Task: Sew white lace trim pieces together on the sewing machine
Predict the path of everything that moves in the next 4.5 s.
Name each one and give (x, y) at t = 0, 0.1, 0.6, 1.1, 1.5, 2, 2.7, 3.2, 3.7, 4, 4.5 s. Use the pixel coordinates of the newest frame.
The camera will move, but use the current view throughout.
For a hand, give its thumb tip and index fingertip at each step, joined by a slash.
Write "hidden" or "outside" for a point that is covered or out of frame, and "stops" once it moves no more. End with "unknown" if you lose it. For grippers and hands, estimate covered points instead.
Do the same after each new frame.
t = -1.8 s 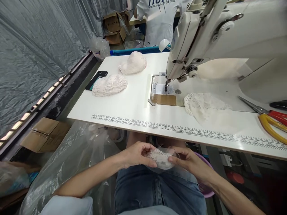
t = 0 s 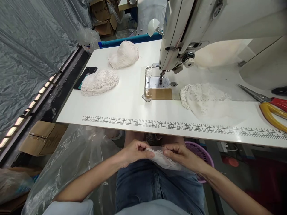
white lace and mesh piece: (162, 158) (159, 157) (162, 160) (160, 162) (162, 164) (159, 160) (157, 159) (155, 156) stops
left hand: (157, 156)/(154, 155) (157, 154)/(153, 156) (160, 160)/(158, 156) (157, 161)/(156, 159) (160, 162)/(157, 161) (163, 159)/(159, 161) (154, 161)/(150, 156) (149, 156)/(148, 146) (148, 150)/(145, 151) (147, 151)/(144, 152) (143, 150)/(140, 150)
right hand: (162, 154)/(168, 160) (162, 159)/(165, 160) (161, 152)/(167, 162) (170, 169)/(169, 169) (175, 176)/(169, 168) (162, 162)/(163, 163) (162, 156)/(166, 161) (161, 153)/(164, 158) (158, 153)/(162, 158) (158, 153)/(163, 159) (157, 154)/(162, 161)

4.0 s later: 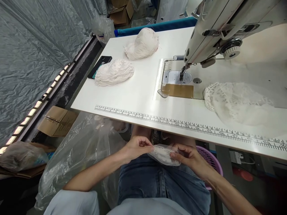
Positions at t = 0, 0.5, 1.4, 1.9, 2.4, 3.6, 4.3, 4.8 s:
white lace and mesh piece: (164, 155) (163, 155) (162, 158) (165, 160) (162, 158) (181, 194) (170, 149) (165, 100)
left hand: (158, 148)/(153, 149) (153, 147)/(150, 147) (163, 159)/(159, 157) (161, 157)/(154, 155) (167, 157)/(160, 157) (182, 183)/(175, 174) (180, 136)/(174, 133) (175, 83)/(182, 79)
right hand: (170, 153)/(173, 159) (169, 154)/(173, 161) (165, 158)/(166, 162) (174, 167)/(175, 170) (170, 169)/(169, 162) (188, 171)/(177, 170) (194, 143)/(180, 141) (197, 92)/(184, 99)

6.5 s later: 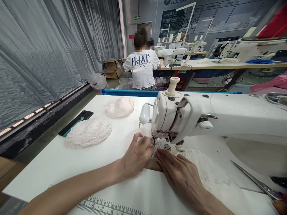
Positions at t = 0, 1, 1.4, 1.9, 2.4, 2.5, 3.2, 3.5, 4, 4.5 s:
white lace and mesh piece: (146, 143) (145, 141) (144, 141) (141, 141) (140, 139) (140, 139) (146, 145) (144, 165) (141, 204) hidden
left hand: (149, 147)/(154, 151) (153, 159)/(157, 159) (152, 157)/(153, 161) (154, 162)/(154, 163) (152, 158)/(153, 161) (153, 159)/(153, 161) (141, 154)/(144, 155) (148, 150)/(145, 143) (146, 203)/(145, 182) unknown
right hand: (165, 157)/(158, 154) (168, 161)/(162, 162) (162, 164)/(157, 159) (162, 170)/(159, 157) (158, 172)/(156, 157) (159, 172)/(157, 158) (160, 169)/(158, 160) (162, 165)/(161, 166) (149, 213)/(154, 212) unknown

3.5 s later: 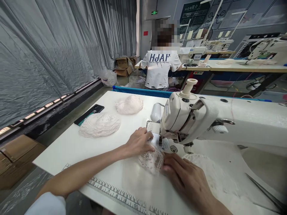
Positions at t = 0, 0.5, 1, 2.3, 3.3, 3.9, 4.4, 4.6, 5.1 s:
white lace and mesh piece: (148, 161) (145, 193) outside outside outside outside outside outside outside
left hand: (153, 148)/(151, 141) (150, 193)/(149, 175) outside outside outside outside outside outside outside
right hand: (167, 163)/(165, 165) (151, 202)/(155, 202) outside outside outside outside outside outside outside

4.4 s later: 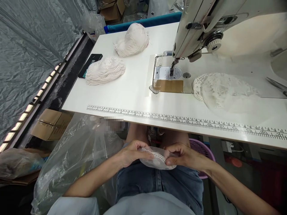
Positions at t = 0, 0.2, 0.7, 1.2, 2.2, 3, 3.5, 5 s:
white lace and mesh piece: (157, 158) (157, 160) (164, 168) (158, 166) (157, 134) (162, 93) (164, 87) (161, 68)
left hand: (156, 158)/(153, 156) (156, 159)/(152, 158) (163, 162)/(158, 159) (168, 164)/(162, 160) (163, 121)/(157, 118) (166, 74)/(172, 77) (170, 79)/(171, 77) (171, 81)/(172, 86)
right hand: (166, 164)/(166, 166) (170, 167)/(169, 169) (172, 159)/(166, 158) (171, 158)/(165, 158) (184, 140)/(167, 137) (184, 85)/(175, 90) (187, 78)/(174, 85) (183, 79)/(176, 82)

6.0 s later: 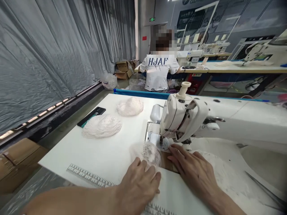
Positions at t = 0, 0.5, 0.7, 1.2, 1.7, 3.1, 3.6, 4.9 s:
white lace and mesh piece: (146, 155) (140, 188) outside outside outside outside outside outside
left hand: (155, 175)/(158, 168) (153, 164)/(148, 162) outside/(146, 194) outside outside outside outside outside
right hand: (172, 154)/(171, 147) (155, 180)/(158, 166) outside outside outside outside outside outside

